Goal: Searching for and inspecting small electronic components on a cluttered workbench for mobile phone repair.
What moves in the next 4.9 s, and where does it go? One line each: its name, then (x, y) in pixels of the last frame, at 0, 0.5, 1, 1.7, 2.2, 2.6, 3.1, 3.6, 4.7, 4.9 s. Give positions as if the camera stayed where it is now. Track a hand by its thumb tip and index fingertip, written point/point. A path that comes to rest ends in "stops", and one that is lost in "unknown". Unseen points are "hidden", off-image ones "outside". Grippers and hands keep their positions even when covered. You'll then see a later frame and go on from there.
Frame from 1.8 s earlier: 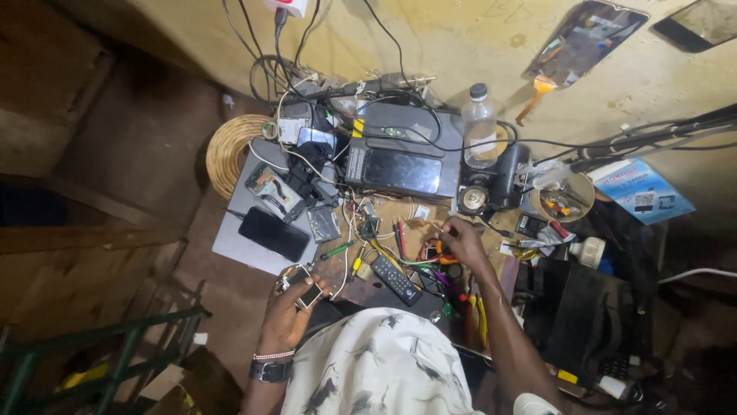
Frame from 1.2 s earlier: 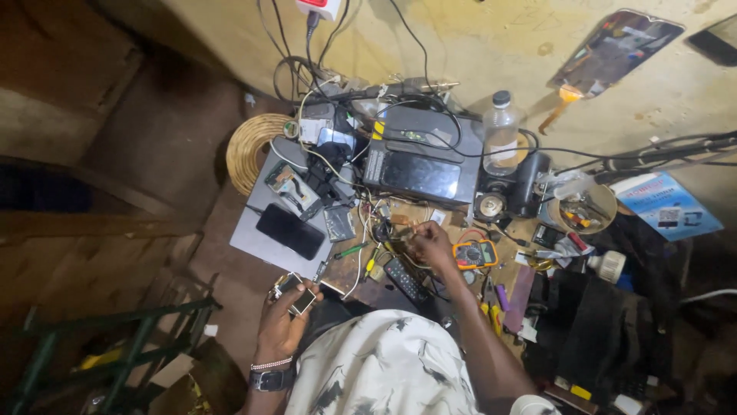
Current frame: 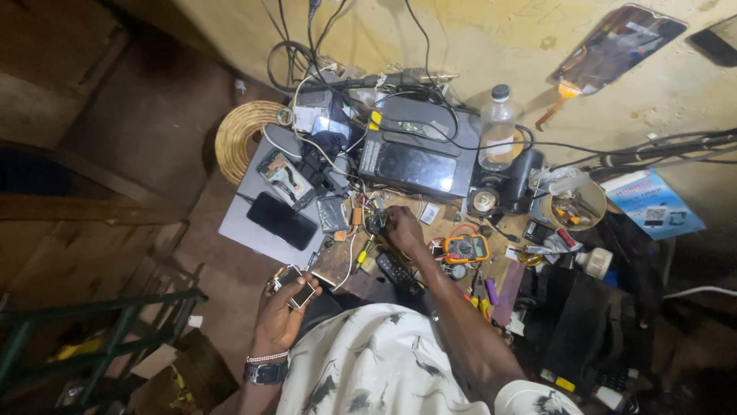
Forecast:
stack of small phone screens: (296, 289) (294, 292) (299, 290) (291, 291) (292, 285) (295, 279) (289, 279) (302, 269) (294, 277) (291, 276)
round black component: (378, 220) (388, 226) (421, 211) (417, 218) stops
left hand: (304, 281)/(299, 278) (302, 282)/(298, 277) (306, 281)/(302, 279) (299, 280)/(297, 280) (300, 277)/(298, 275) (304, 271)/(300, 267) (296, 271)/(294, 269) (312, 262)/(309, 260) (303, 274)/(297, 263) (301, 275)/(295, 262)
right hand: (390, 230)/(385, 215) (379, 233)/(394, 219) (398, 222)/(396, 219) (388, 232)/(385, 230) (395, 226)/(389, 219) (381, 220)/(386, 222) (382, 221)/(384, 223) (510, 226)/(514, 224) (443, 232)/(438, 223) (436, 224)/(433, 207)

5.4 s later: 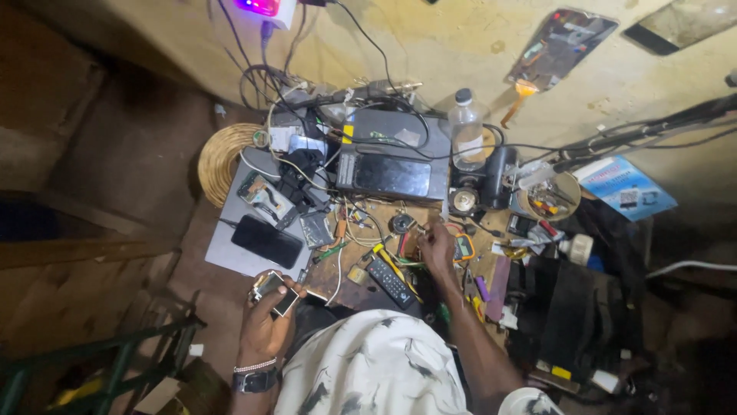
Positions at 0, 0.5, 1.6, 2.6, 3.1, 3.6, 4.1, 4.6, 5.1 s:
stack of small phone screens: (278, 294) (292, 299) (275, 337) (298, 313) (299, 313) (346, 307) (329, 318) (275, 330) (276, 339)
orange multimeter: (461, 247) (461, 247) (442, 255) (426, 228) stops
small white-backed LCD screen: (421, 229) (472, 273) hidden hidden hidden (464, 310) stops
small dark LCD screen with white frame: hidden (421, 254) (421, 254) (424, 254) (432, 248) (354, 301) hidden hidden hidden
left hand: (287, 290)/(281, 280) (303, 296)/(296, 287) (285, 333)/(280, 327) (310, 310)/(303, 302) (311, 308)/(302, 299) (349, 302)/(345, 288) (343, 316)/(335, 306) (287, 325)/(283, 314) (287, 334)/(283, 323)
right hand: (422, 237)/(426, 232) (479, 275)/(480, 270) (447, 269)/(439, 237) (429, 263)/(425, 251) (436, 253)/(440, 250) (367, 302)/(363, 291) (393, 294)/(393, 289) (455, 284)/(450, 281) (426, 291)/(425, 283)

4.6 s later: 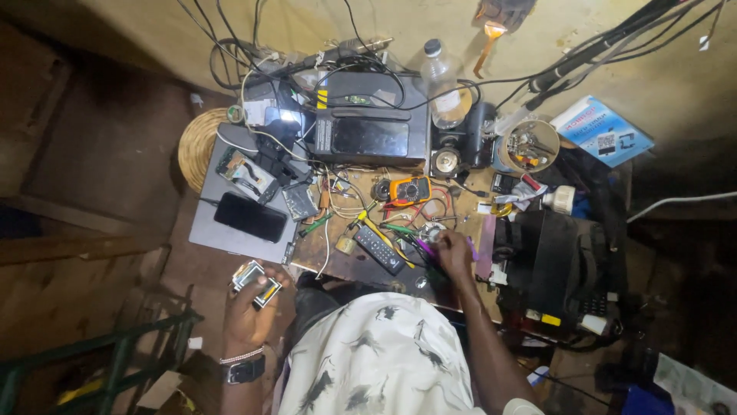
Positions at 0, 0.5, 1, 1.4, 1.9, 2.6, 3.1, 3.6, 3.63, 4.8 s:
stack of small phone screens: (257, 284) (259, 292) (259, 291) (253, 297) (268, 287) (281, 291) (286, 293) (278, 299) stops
round silver speaker: (433, 233) (433, 233) (433, 233) (433, 233) (433, 233) (433, 233) (438, 230) (439, 226) (439, 226) (469, 194)
left hand: (269, 279)/(264, 269) (269, 286)/(264, 277) (269, 287)/(264, 276) (263, 290)/(257, 280) (277, 282)/(273, 270) (290, 287)/(287, 276) (297, 287)/(291, 277) (290, 294)/(280, 283) stops
right hand: (441, 241)/(437, 238) (414, 252)/(413, 244) (406, 237)/(413, 242) (412, 244)/(409, 245) (533, 194)/(534, 185) (488, 219)/(490, 214) (434, 225)/(445, 233) (432, 227)/(442, 229) (432, 227)/(443, 230) (468, 209)/(465, 201)

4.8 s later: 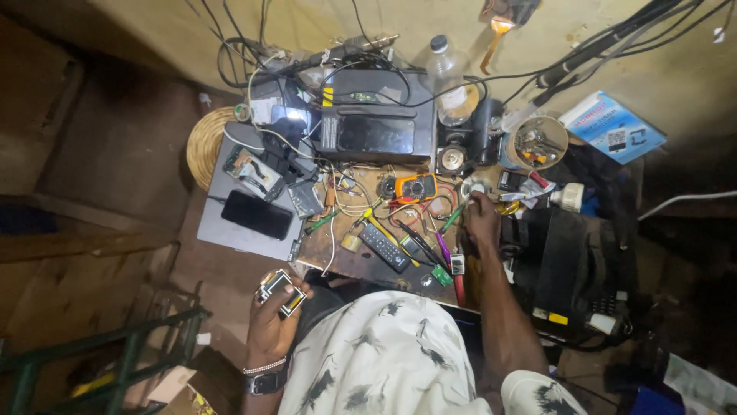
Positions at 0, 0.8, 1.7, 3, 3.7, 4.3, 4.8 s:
stack of small phone screens: (283, 292) (284, 285) (288, 290) (272, 295) (269, 300) (275, 293) (276, 288)
left hand: (292, 287)/(287, 281) (295, 278)/(288, 270) (299, 284)/(290, 274) (283, 288)/(278, 282) (278, 292)/(271, 280) (287, 285)/(276, 278) (286, 281)/(279, 274)
right hand: (472, 203)/(470, 195) (453, 220)/(451, 215) (433, 235)/(436, 239) (416, 222)/(417, 226) (412, 217)/(413, 221) (409, 219)/(412, 224) (403, 217)/(411, 222)

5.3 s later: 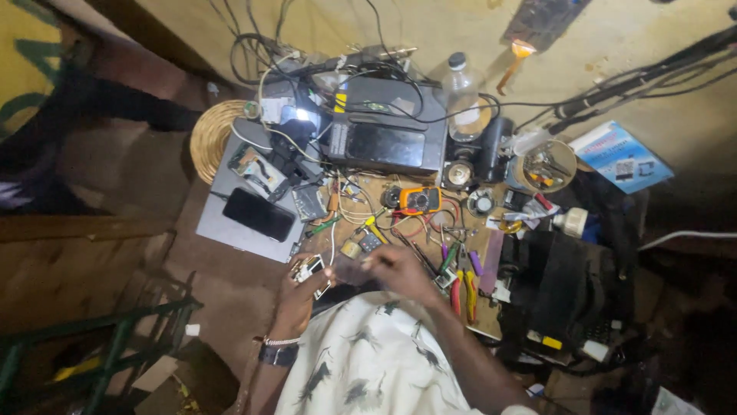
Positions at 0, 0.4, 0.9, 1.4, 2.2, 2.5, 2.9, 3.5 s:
stack of small phone screens: (312, 276) (313, 274) (302, 283) (296, 286) (303, 274) (293, 284) (264, 306) (226, 350)
left hand: (327, 272)/(316, 260) (328, 264)/(321, 257) (316, 279)/(314, 275) (309, 280)/(302, 268) (321, 268)/(310, 261) (311, 273)/(298, 267) (279, 298)/(265, 291) (240, 350)/(234, 327)
right hand: (368, 263)/(367, 261) (325, 271)/(325, 264) (403, 231)/(398, 227) (440, 206)/(438, 200) (323, 269)/(317, 263) (309, 277)/(300, 266) (369, 241)/(363, 237) (341, 251)/(336, 249)

